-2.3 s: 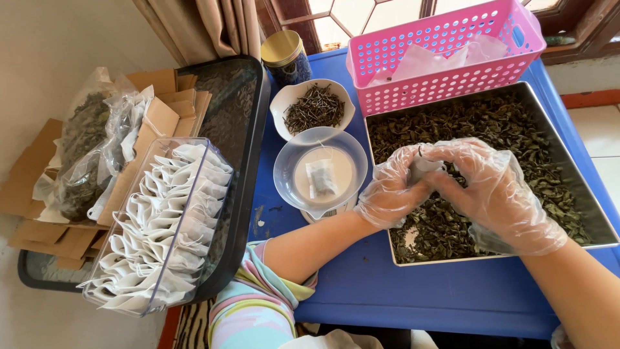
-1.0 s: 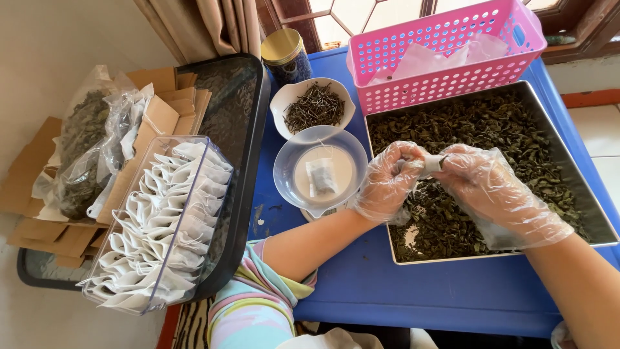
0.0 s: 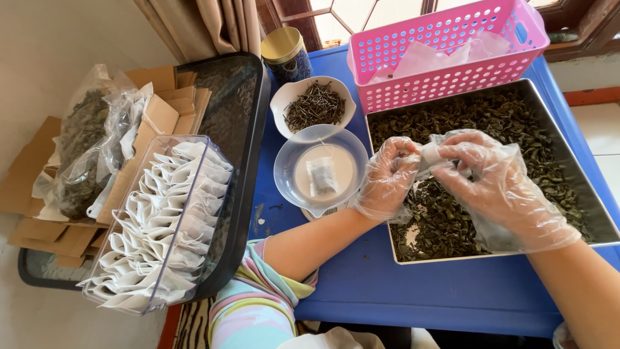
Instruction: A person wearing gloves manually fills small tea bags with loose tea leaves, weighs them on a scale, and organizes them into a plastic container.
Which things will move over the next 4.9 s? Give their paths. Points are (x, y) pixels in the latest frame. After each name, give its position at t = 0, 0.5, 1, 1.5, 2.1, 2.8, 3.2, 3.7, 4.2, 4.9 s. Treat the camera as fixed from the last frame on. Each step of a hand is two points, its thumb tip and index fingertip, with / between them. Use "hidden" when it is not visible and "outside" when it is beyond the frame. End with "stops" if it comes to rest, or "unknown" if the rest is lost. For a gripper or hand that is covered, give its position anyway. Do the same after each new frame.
filled white tea bag: (429, 158) (430, 161) (461, 165) (349, 165) (338, 160) stops
left hand: (418, 159)/(417, 154) (425, 163)/(425, 157) (444, 185)/(442, 153) (456, 277)/(481, 251) (465, 254)/(466, 249) (463, 268)/(480, 254) (461, 269)/(474, 254) (461, 268)/(469, 255) (458, 266)/(461, 255) (463, 270)/(471, 254)
right hand: (437, 170)/(433, 159) (439, 168)/(431, 161) (471, 142)/(468, 138) (359, 149)/(352, 158) (386, 157)/(407, 158) (387, 167)/(404, 165) stops

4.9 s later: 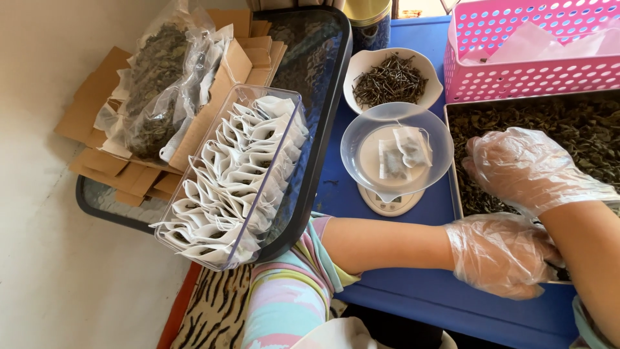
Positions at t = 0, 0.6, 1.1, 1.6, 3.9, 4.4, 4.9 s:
filled white tea bag: (412, 147) (412, 147) (412, 147) (412, 147) (307, 75) (288, 87) (283, 91)
left hand: (542, 290)/(550, 275) (557, 299)/(571, 273) (554, 295)/(559, 270) (558, 292)/(555, 262) (240, 76)/(276, 91) (231, 93)/(252, 101) (227, 96)/(205, 107)
right hand: (470, 162)/(486, 164) (478, 159)/(483, 166) (480, 161)/(483, 167) (481, 142)/(496, 142) (251, 97)/(278, 107) (280, 79)/(271, 94) (284, 78)/(277, 88)

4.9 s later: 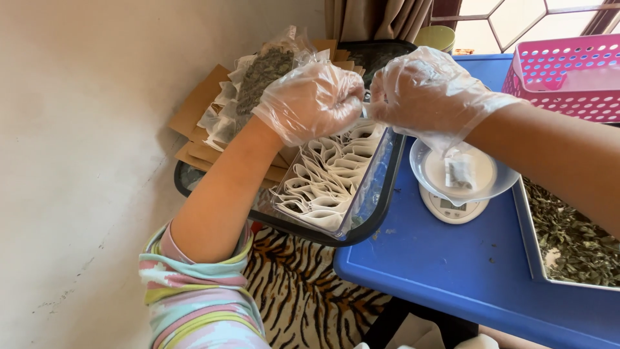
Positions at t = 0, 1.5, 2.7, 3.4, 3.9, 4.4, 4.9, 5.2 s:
filled white tea bag: (459, 173) (459, 173) (411, 76) (357, 100) (355, 98) (357, 108) hidden hidden
left hand: (354, 97)/(337, 103) (392, 147)/(364, 135) (365, 117)/(329, 122) (345, 95)/(365, 82) (367, 126)/(359, 112) (351, 102)/(351, 104) (378, 130)/(379, 99) (382, 134)/(382, 105)
right hand: (389, 88)/(382, 96) (443, 67)/(446, 46) (433, 83)/(430, 94) (349, 97)/(359, 104) (361, 101)/(356, 110) (360, 116)/(369, 116) (369, 123)/(403, 127) (382, 121)/(392, 128)

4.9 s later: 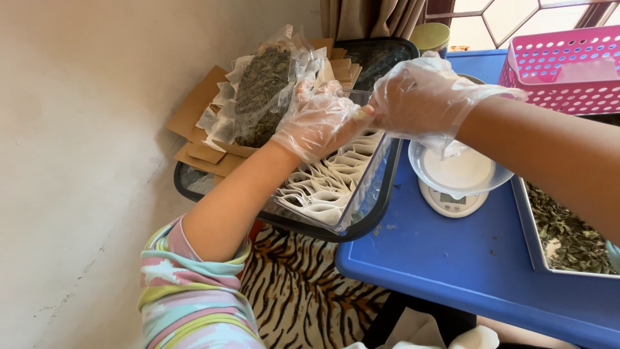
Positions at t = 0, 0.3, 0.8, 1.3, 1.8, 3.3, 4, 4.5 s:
left hand: (374, 122)/(376, 94) (378, 127)/(378, 99) (380, 122)/(386, 93) (402, 98)/(389, 98) (349, 107)/(369, 114) (364, 104)/(347, 113) (494, 261)/(487, 196) outside
right hand: (366, 117)/(399, 120) (378, 115)/(389, 122) (376, 103)/(392, 123) (474, 141)/(456, 128) (572, 261)/(556, 253) outside outside (603, 287)/(606, 285)

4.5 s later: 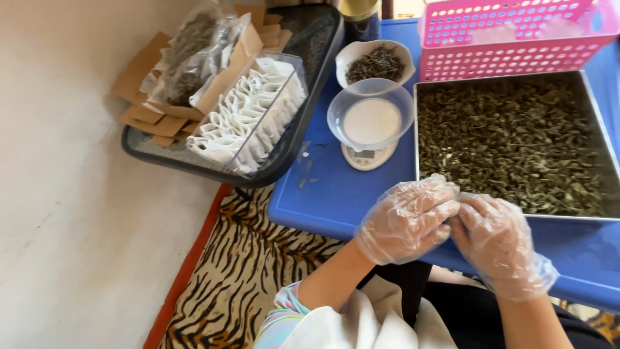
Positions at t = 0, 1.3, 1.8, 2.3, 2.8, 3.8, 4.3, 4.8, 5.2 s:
empty white tea bag: hidden hidden hidden hidden hidden (481, 80) (465, 145) (466, 137) (467, 134)
left hand: (448, 225)/(455, 200) (444, 186)/(438, 188) (476, 186)/(476, 187) (466, 196)/(472, 188) (468, 197)/(476, 188) (429, 137)/(471, 135) (452, 140)/(458, 137) (448, 128)/(454, 128) (457, 137)/(457, 139)
right hand: (453, 212)/(456, 212) (446, 211)/(447, 208) (440, 212)/(437, 212) (511, 80)/(508, 64) (485, 40)/(472, 43) (481, 93)/(466, 79) (491, 103)/(485, 100) (490, 118)/(484, 116) (483, 115)/(480, 103)

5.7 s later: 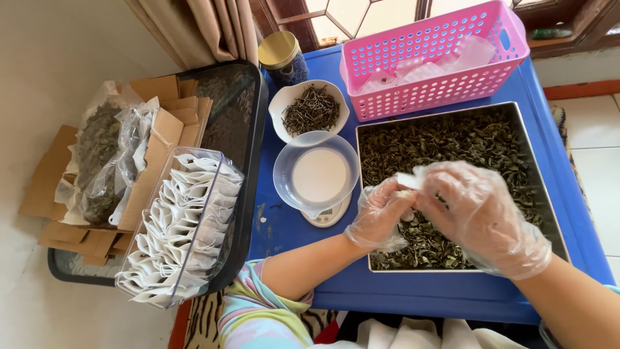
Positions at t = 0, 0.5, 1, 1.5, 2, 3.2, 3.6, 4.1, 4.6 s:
empty white tea bag: (409, 182) (408, 181) (407, 176) (414, 188) (410, 186) (421, 214) (423, 217) (422, 225) (416, 213)
left hand: (414, 195)/(419, 197) (411, 190)/(405, 202) (408, 189)/(409, 192) (414, 199)/(416, 205) (412, 193)/(412, 201) (413, 209)/(421, 215) (424, 225)/(436, 201) (428, 229)/(424, 219) (421, 206)/(419, 211)
right hand: (422, 188)/(429, 188) (412, 200)/(421, 192) (421, 189)/(421, 196) (417, 195)/(417, 188) (430, 193)/(414, 194) (421, 217)/(408, 202) (419, 224)/(409, 201) (454, 227)/(399, 219) (460, 205)/(431, 203)

